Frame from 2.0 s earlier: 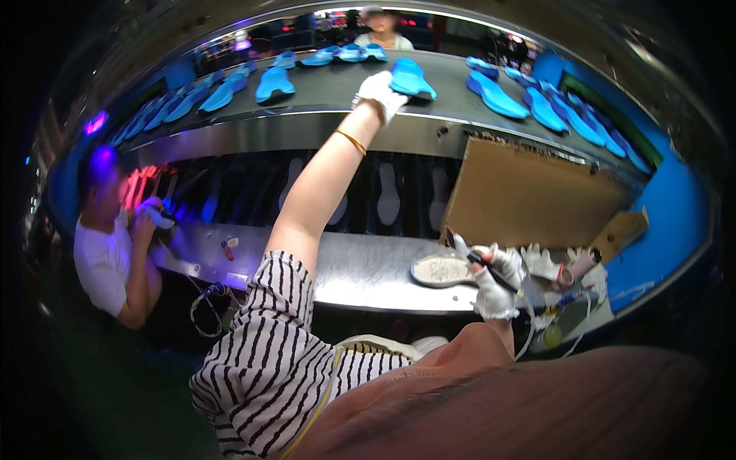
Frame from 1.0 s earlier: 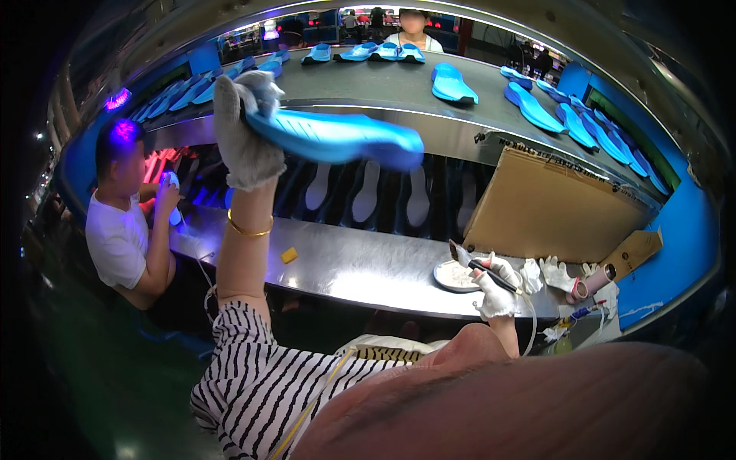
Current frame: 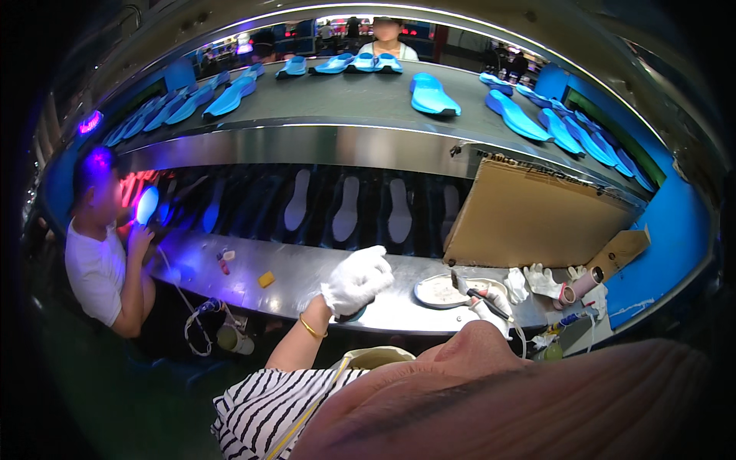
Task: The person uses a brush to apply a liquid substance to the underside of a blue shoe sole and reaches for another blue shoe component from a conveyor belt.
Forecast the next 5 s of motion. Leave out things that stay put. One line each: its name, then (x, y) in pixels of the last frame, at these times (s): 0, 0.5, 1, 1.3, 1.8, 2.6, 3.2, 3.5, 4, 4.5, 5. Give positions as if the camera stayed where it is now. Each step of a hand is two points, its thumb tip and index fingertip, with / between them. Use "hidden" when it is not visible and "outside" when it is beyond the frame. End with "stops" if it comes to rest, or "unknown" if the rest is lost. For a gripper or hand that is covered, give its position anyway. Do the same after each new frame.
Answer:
black-handled glue brush with hose: (477, 297) (477, 296) (472, 297) (466, 299) (453, 303) (427, 298) (407, 323) (406, 324) (416, 325) (424, 312) (417, 319)
blue shoe sole: (352, 313) (364, 321) (343, 306) (350, 309) (366, 309) (402, 313) (384, 302) (384, 304) (390, 294) (372, 250) (373, 242)
left hand: (387, 282)/(382, 288) (375, 274)/(386, 278) (323, 227)/(321, 265) (336, 242)/(342, 266) (327, 273)/(381, 278) (363, 274)/(402, 271) (346, 259)/(386, 264) (356, 260)/(392, 269) (360, 280)/(402, 289) (328, 252)/(393, 237) (324, 245)/(400, 232)
right hand: (472, 299)/(478, 293) (469, 299)/(474, 292) (464, 300)/(470, 292) (458, 303)/(464, 296) (443, 305)/(447, 298) (418, 300)/(424, 282) (398, 323)/(400, 311) (400, 327)/(402, 319) (410, 325)/(410, 321) (409, 311)/(412, 308) (412, 319)/(416, 313)

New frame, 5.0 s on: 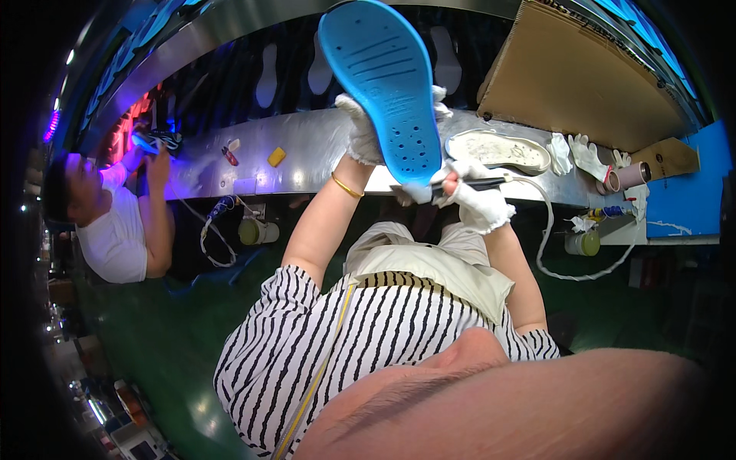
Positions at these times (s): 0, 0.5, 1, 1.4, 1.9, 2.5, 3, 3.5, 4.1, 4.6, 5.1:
black-handled glue brush with hose: (451, 186) (466, 176) (452, 178) (472, 163) (495, 156) (499, 168) (492, 161) (482, 164) (460, 189) (494, 165) (461, 191)
blue shoe sole: (389, 92) (437, 109) (424, 126) (415, 117) (413, 116) (429, 142) (426, 161) (439, 163) (421, 139) (439, 122) (433, 93)
left hand: (326, 104)/(425, 79) (413, 84)/(442, 101) (438, 91)/(440, 103) (414, 77)/(427, 92) (367, 120)/(409, 124) (403, 136)/(440, 144) (398, 130)/(451, 139) (411, 128)/(451, 136) (383, 106)/(432, 109) (384, 112)/(452, 115) (379, 108)/(438, 96)
right hand: (445, 186)/(450, 178) (445, 187)/(447, 179) (439, 185)/(441, 177) (464, 174)/(466, 165) (487, 156)/(492, 145) (492, 166)/(496, 158) (486, 161)/(490, 152) (469, 163)/(476, 146) (445, 192)/(448, 177) (478, 164)/(481, 157) (447, 188)/(452, 180)

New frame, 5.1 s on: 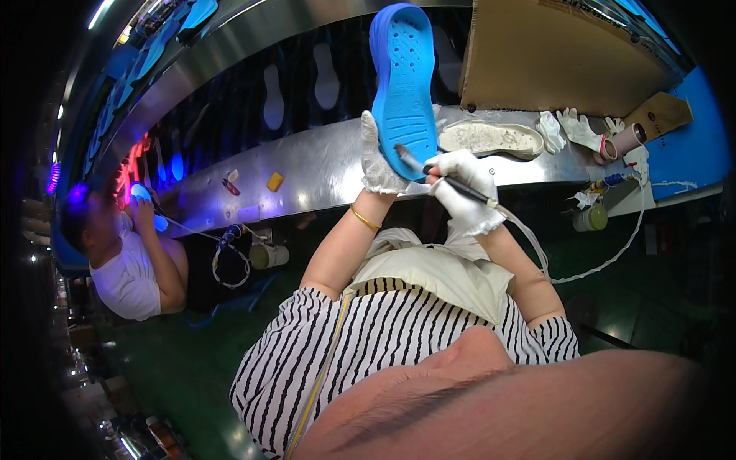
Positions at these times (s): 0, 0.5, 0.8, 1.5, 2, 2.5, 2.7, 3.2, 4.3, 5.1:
black-handled glue brush with hose: (449, 181) (455, 163) (452, 191) (455, 169) (459, 161) (440, 172) (452, 169) (489, 96) (506, 145) (502, 154)
blue shoe sole: (405, 92) (402, 88) (404, 86) (441, 133) (440, 124) (421, 114) (414, 120) (425, 140) outside outside
blue shoe sole: (199, 14) (199, 14) (199, 14) (199, 14) (199, 14) (199, 14) (199, 14) (199, 14) (199, 14) outside
left hand: (355, 115)/(411, 95) (349, 101)/(413, 82) (350, 91)/(413, 80) (411, 97)/(433, 117) (400, 97)/(436, 114) (381, 109)/(428, 108) (377, 113)/(423, 113) (384, 122)/(436, 126) outside (224, 24)/(218, 18)
right hand: (434, 180)/(437, 171) (443, 173)/(444, 168) (439, 194)/(441, 187) (450, 179)/(448, 171) (453, 168)/(453, 159) (431, 172)/(433, 164) (436, 175)/(439, 165) (480, 100)/(485, 94) (499, 152)/(504, 141) (492, 158)/(500, 146)

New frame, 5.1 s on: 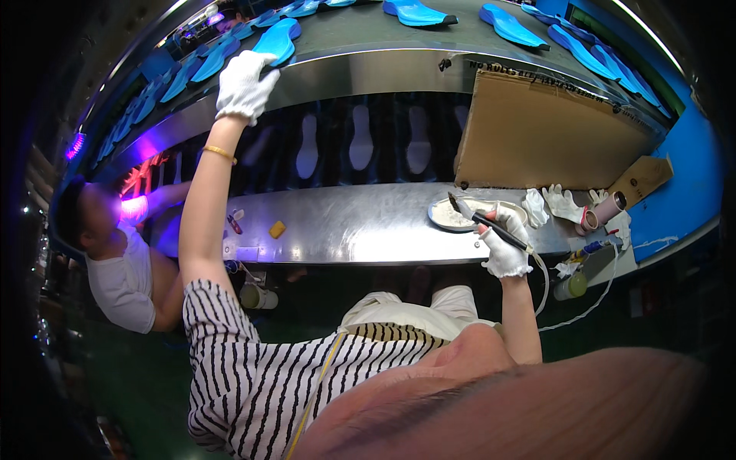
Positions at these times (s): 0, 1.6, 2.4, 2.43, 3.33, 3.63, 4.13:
black-handled glue brush with hose: (489, 224) (439, 218) (436, 246) (434, 248) (424, 254) (423, 259) (437, 242)
blue shoe sole: (276, 43) (411, 239) (391, 240) (392, 240) (372, 188) (363, 181) (377, 175)
left hand: (277, 67)/(272, 60) (372, 204)/(413, 195) (359, 197)/(400, 202) (361, 198)/(401, 202) (331, 192)/(399, 174) (322, 188)/(391, 160) (335, 183)/(411, 165)
right hand: (480, 227)/(488, 217) (422, 218)/(427, 202) (425, 249)/(429, 242) (422, 253)/(427, 247) (414, 251)/(419, 248) (411, 258)/(417, 255) (429, 244)/(433, 240)

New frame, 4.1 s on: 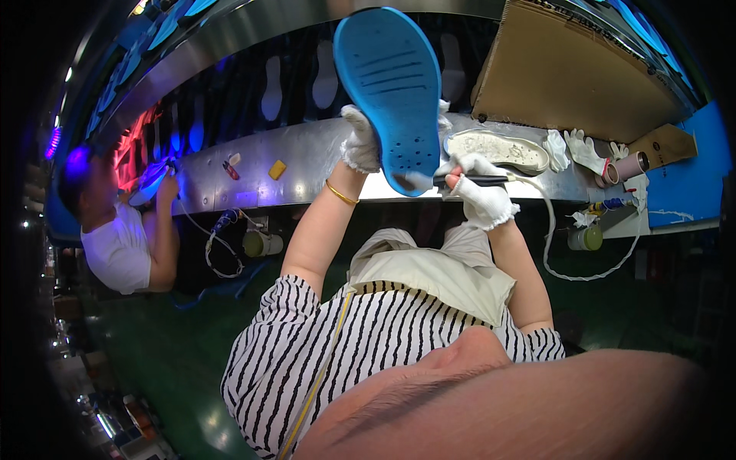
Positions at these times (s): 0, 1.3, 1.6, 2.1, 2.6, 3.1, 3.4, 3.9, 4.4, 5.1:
black-handled glue brush with hose: (458, 179) (480, 165) (485, 151) (474, 154) (469, 176) (448, 202) (482, 160) (458, 187) (461, 186) (473, 194)
blue shoe sole: (394, 101) (417, 114) (375, 122) (441, 174) (430, 152) (413, 133) (424, 130) (411, 103) (411, 97) (438, 94)
left hand: (339, 113)/(429, 92) (412, 78)/(431, 95) (341, 73)/(394, 85) (413, 134)/(454, 138) (393, 116)/(443, 117) (370, 100)/(424, 98) (363, 123)/(435, 116) (359, 116)/(424, 95) (358, 102)/(427, 83) (388, 82)/(439, 91)
right hand: (448, 182)/(453, 177) (474, 172)/(476, 165) (475, 157)/(482, 144) (461, 155)/(469, 140) (458, 181)/(458, 166) (442, 202)/(442, 189) (469, 163)/(471, 154) (446, 190)/(451, 185) (453, 195)/(453, 189) (461, 203)/(463, 192)

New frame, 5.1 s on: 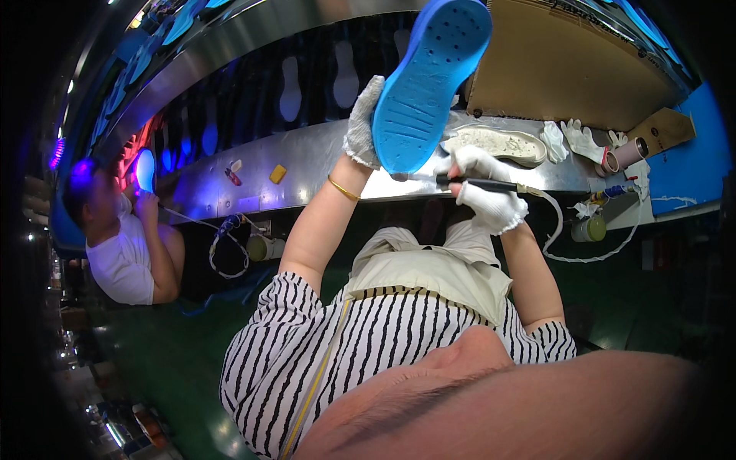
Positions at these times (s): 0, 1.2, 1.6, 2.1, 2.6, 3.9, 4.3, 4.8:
black-handled glue brush with hose: (466, 182) (476, 150) (470, 145) (506, 105) (485, 155) (501, 162) (488, 159) (478, 163)
blue shoe sole: (425, 87) (441, 104) (432, 113) (432, 143) (421, 136) outside outside hidden
blue shoe sole: outside outside outside outside outside outside (253, 83) (392, 188)
left hand: (375, 78)/(426, 84) (405, 86)/(450, 96) (390, 105)/(437, 106) (386, 127)/(442, 134) (383, 128)/(428, 133) outside (118, 89)/(155, 102) (353, 130)/(415, 133)
right hand: (454, 192)/(455, 180) (466, 157)/(466, 148) (454, 153)/(457, 142) (492, 103)/(494, 99) (470, 160)/(473, 152) (488, 168)/(494, 154) (477, 165)/(483, 154) (468, 166)/(473, 156)

